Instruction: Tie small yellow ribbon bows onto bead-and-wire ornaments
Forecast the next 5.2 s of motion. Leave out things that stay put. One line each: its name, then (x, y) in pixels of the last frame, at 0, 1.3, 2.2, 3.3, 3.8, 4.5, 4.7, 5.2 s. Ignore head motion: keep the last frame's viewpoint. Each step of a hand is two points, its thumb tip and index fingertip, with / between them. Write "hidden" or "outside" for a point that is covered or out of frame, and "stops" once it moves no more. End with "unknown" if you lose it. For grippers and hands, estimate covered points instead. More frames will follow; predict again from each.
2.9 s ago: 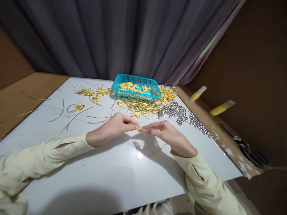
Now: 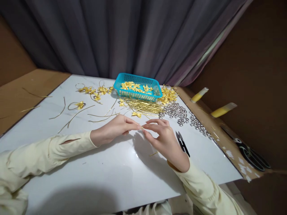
thin gold tie wire: (142, 128) (140, 132) (140, 135) (140, 136) (140, 139) (143, 140) stops
left hand: (143, 128)/(142, 133) (141, 131)/(139, 136) (139, 134)/(141, 138) (142, 133)/(138, 138) stops
right hand: (144, 130)/(140, 131) (144, 131)/(141, 132) (143, 134)/(143, 138) (139, 138)/(141, 144) (141, 144)/(142, 149) (146, 144)/(146, 149) (146, 144)/(148, 149) (148, 143)/(148, 146)

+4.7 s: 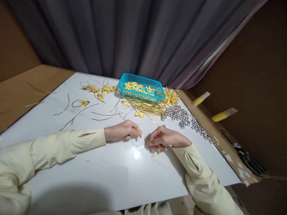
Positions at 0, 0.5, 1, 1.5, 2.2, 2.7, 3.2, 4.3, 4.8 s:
small yellow ribbon bow: (139, 115) (139, 115) (139, 115) (139, 115) (139, 115) (139, 115) (140, 112) (145, 135) (142, 136)
thin gold tie wire: (146, 140) (147, 140) hidden hidden (155, 121) (153, 123) (151, 125) (149, 136) (146, 141)
left hand: (145, 133)/(140, 137) (144, 133)/(141, 138) (142, 165)/(135, 165) (142, 159)/(139, 159) (142, 171)/(145, 169) (139, 116)/(141, 113) (139, 111)/(140, 113) (149, 130)/(147, 131) (146, 131)/(144, 132)
right hand: (149, 145)/(151, 150) (151, 143)/(151, 147) (138, 141)/(140, 153) (138, 131)/(138, 141) (155, 115)/(156, 122) (155, 121)/(152, 118) (152, 122)/(151, 125) (151, 138)/(151, 142) (145, 141)/(150, 144)

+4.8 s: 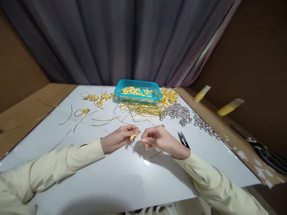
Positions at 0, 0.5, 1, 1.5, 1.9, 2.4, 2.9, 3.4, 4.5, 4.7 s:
black thread snips: (184, 141) (184, 141) (184, 141) (184, 141) (184, 141) (190, 142) (159, 158) (154, 159) (149, 158) (148, 157)
small yellow ribbon bow: (134, 136) (133, 134) (136, 140) (133, 135) (134, 134) (138, 139) (139, 141) (136, 143) (137, 147) (137, 147)
left hand: (140, 132)/(139, 133) (140, 131)/(138, 132) (141, 133)/(140, 135) (141, 130)/(136, 134) (139, 130)/(137, 133) (141, 135)/(141, 136) (142, 140)/(140, 137) (140, 145)/(138, 140) (141, 152)/(142, 147) (141, 156)/(141, 148)
right hand: (138, 141)/(144, 144) (145, 144)/(147, 147) (138, 142)/(142, 147) (145, 135)/(147, 139) (182, 123)/(178, 125) (194, 143)/(193, 150) (152, 159)/(147, 155) (148, 162)/(146, 152) (146, 164)/(146, 147) (146, 164)/(147, 146)

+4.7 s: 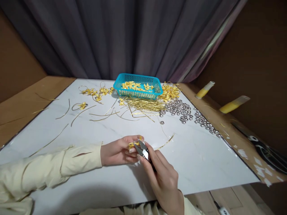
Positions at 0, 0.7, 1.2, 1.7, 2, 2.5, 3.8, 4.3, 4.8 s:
black thread snips: (146, 154) (146, 152) (147, 152) (146, 152) (146, 152) (146, 151) (194, 145) stops
small yellow ribbon bow: (134, 143) (136, 142) (136, 142) (136, 142) (136, 142) (136, 142) (140, 146) (146, 149) (146, 160)
left hand: (138, 152)/(140, 145) (142, 147)/(141, 142) (142, 146)/(140, 142) (141, 147)/(140, 142) (141, 147)/(141, 141) (141, 148)/(141, 141) (142, 148)/(141, 143) (148, 146)/(146, 149) (150, 159)/(143, 159)
right hand: (144, 160)/(145, 143) (145, 157)/(145, 143) (145, 157)/(147, 144) (146, 157)/(144, 145) (145, 158)/(144, 145) (146, 157)/(144, 146) (148, 158)/(150, 144) (147, 158)/(151, 166) (162, 148)/(161, 150)

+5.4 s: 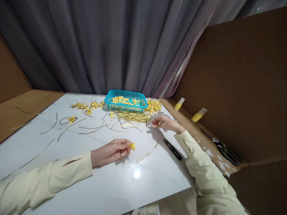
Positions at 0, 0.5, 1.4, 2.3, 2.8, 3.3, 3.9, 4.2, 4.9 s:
small yellow ribbon bow: (132, 146) (131, 145) (132, 145) (131, 144) (132, 149) (131, 149) (132, 154) (132, 154) (134, 148)
left hand: (132, 144)/(130, 148) (132, 145)/(129, 147) (132, 144)/(129, 147) (130, 143)/(134, 143) (132, 144)/(129, 152) (132, 145)/(126, 153) (134, 149)/(126, 155) (135, 148)/(127, 156) (134, 146)/(134, 151)
right hand: (154, 126)/(152, 126) (144, 126)/(145, 123) (145, 122)/(145, 123) (146, 134)/(136, 124) (134, 158)/(120, 134) (131, 132)/(124, 129) (130, 134)/(126, 136) (132, 132)/(128, 134) (155, 154)/(155, 161)

